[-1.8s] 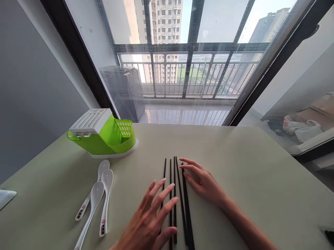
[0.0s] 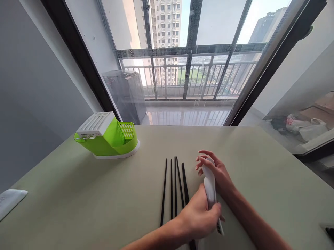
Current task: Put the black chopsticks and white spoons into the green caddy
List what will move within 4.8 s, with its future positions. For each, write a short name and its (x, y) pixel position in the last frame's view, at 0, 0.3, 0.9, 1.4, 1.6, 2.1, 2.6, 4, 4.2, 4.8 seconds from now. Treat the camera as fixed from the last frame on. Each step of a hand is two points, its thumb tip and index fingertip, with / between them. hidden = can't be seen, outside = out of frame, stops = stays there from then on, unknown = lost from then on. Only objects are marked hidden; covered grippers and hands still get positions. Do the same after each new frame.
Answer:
green caddy with white top: (107, 137) (107, 137) (107, 137) (112, 136) (116, 136) (176, 132) (196, 141) stops
pair of black chopsticks: (168, 199) (168, 199) (168, 199) (168, 199) (168, 199) (168, 199) (168, 199) (168, 199) (168, 199) (164, 185)
white spoon: (210, 194) (212, 195) (211, 208) (215, 211) stops
two white spoons: (209, 175) (206, 174) (216, 208) (214, 197) stops
left hand: (221, 207)/(219, 187) (225, 206)/(222, 189) (222, 203)/(203, 187) (122, 129)/(106, 119) (121, 129)/(107, 120) (192, 131)/(188, 122) (192, 148)/(199, 136) (168, 180)/(162, 182) stops
right hand: (201, 158)/(198, 153) (195, 161)/(195, 158) (198, 163)/(196, 162) (208, 155)/(206, 155) (207, 155)/(205, 155) (214, 152)/(214, 150) (217, 150)/(223, 142) (216, 149)/(215, 143) stops

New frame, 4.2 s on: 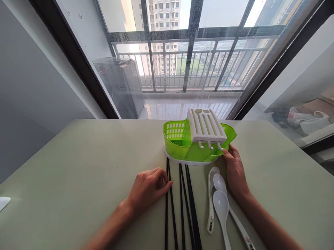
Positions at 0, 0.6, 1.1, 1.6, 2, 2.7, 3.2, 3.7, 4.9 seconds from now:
pair of black chopsticks: (170, 203) (170, 203) (169, 203) (165, 203) (164, 204) (164, 205) (155, 208) (150, 205) (140, 169)
left hand: (170, 182)/(164, 184) (170, 183)/(164, 184) (167, 181)/(164, 184) (164, 184)/(166, 182) (165, 187)/(169, 182) (164, 187)/(170, 179) (162, 191)/(173, 178) (165, 185)/(160, 182) (150, 166)/(150, 164)

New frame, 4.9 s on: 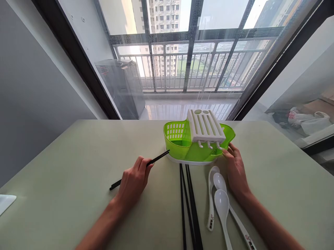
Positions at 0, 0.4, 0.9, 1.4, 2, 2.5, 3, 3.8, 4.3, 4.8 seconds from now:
pair of black chopsticks: (141, 169) (142, 171) (149, 182) (163, 190) (155, 198) (159, 192) (145, 197) (174, 123) (178, 125) (179, 124)
left hand: (151, 166)/(151, 164) (144, 170)/(148, 169) (150, 183)/(154, 182) (155, 199)/(161, 201) (157, 212)/(162, 210) (159, 208)/(162, 205) (159, 208)/(160, 189) (156, 198)/(155, 186) stops
right hand: (225, 149)/(224, 140) (256, 149)/(260, 140) (154, 195)/(152, 179) (158, 194)/(160, 210) (129, 221)/(141, 236) (144, 200)/(147, 200) (165, 179)/(171, 188) (174, 101)/(180, 111) (179, 105)/(184, 115) unknown

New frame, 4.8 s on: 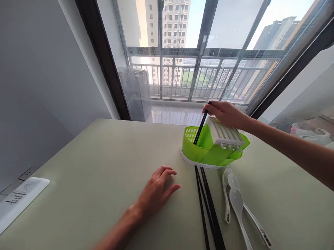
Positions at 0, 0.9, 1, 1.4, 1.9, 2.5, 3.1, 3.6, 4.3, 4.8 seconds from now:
pair of black chopsticks: (204, 207) (204, 207) (204, 207) (203, 208) (192, 189) (178, 165) (181, 167) (186, 170) (186, 172) (187, 173)
left hand: (178, 186)/(178, 177) (177, 185)/(179, 178) (177, 185)/(179, 179) (178, 185)/(180, 179) (177, 182)/(178, 179) (176, 180)/(179, 183) (180, 187)/(181, 186) (182, 189)/(184, 188) (181, 194)/(183, 190) (181, 197)/(181, 188)

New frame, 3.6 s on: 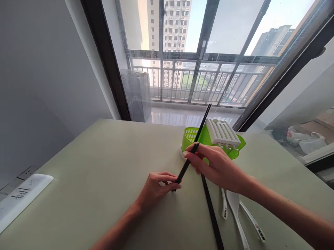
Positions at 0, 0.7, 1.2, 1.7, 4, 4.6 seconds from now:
pair of black chopsticks: (186, 167) (186, 168) (187, 169) (227, 101) (202, 124) (202, 124)
pair of black chopsticks: (211, 208) (211, 208) (211, 208) (211, 208) (198, 206) (184, 157)
left hand: (182, 186)/(184, 184) (181, 190)/(182, 187) (181, 193)/(181, 186) (170, 168)/(172, 166) (177, 175)/(177, 179) (176, 175)/(181, 174)
right hand: (186, 157)/(188, 162) (188, 161)/(186, 164) (195, 154)/(200, 162) (245, 74)/(243, 80) (189, 185)/(189, 188) (180, 160)/(180, 166)

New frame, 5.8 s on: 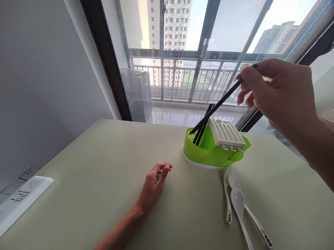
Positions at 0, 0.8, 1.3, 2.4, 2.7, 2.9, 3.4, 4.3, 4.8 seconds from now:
pair of black chopsticks: (223, 99) (205, 126) (207, 123) stops
white spoon: (240, 212) (240, 212) (240, 212) (240, 212) (245, 216) (246, 218) (251, 210) (216, 126) (207, 138)
left hand: (169, 166)/(173, 169) (169, 166)/(174, 173) (170, 167)/(174, 173) (173, 166)/(176, 173) (172, 167)/(176, 174) (173, 167)/(176, 174) (174, 168)/(176, 174) (174, 170)/(178, 178) (176, 173)/(179, 181)
right hand: (243, 70)/(236, 83) (205, 106)/(207, 103) unknown

